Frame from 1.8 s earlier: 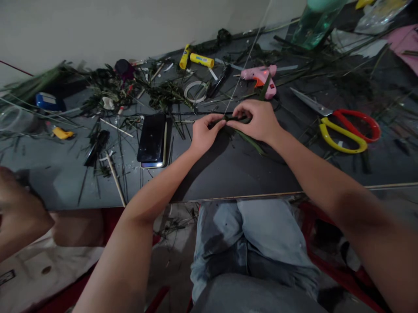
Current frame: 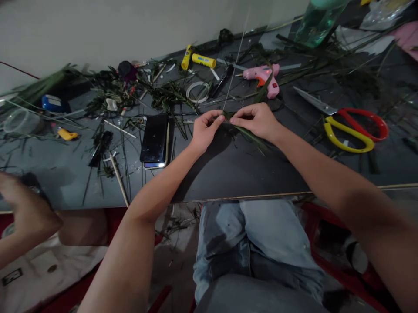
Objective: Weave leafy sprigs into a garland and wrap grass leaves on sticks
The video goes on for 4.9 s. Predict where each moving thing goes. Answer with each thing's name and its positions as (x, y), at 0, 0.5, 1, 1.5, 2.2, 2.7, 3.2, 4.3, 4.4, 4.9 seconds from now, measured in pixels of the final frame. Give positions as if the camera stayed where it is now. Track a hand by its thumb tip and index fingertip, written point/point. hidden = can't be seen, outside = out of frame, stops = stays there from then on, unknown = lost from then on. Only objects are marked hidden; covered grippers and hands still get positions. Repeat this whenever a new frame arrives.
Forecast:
thin stick wrapped with green grass leaves: (227, 116) (227, 114) (227, 114) (229, 115) (230, 116) (222, 111) (233, 114) (234, 122) (234, 122) (231, 121)
left hand: (226, 115)/(225, 114) (226, 116)/(226, 113) (226, 116)/(225, 110) (226, 118)/(225, 113) (227, 119)/(227, 114) (219, 110)/(218, 108) (229, 117)/(230, 113) (234, 121)/(232, 124) (235, 122)/(232, 124) (230, 122)/(231, 116)
right hand: (226, 121)/(231, 122) (228, 119)/(232, 120) (228, 121)/(235, 123) (229, 117)/(232, 120) (230, 123)/(234, 126) (231, 120)/(236, 120) (235, 103)/(236, 114) (237, 122)/(231, 122) (236, 122)/(231, 123) (237, 123)/(234, 124)

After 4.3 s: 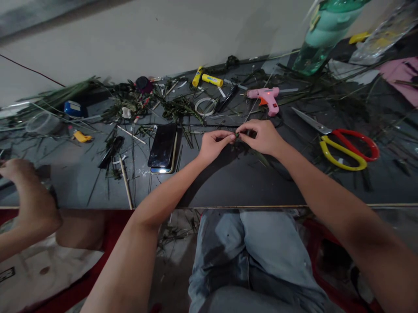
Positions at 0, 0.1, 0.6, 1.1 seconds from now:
left hand: (237, 135)/(235, 137) (238, 136)/(236, 137) (234, 135)/(235, 129) (236, 137)/(227, 120)

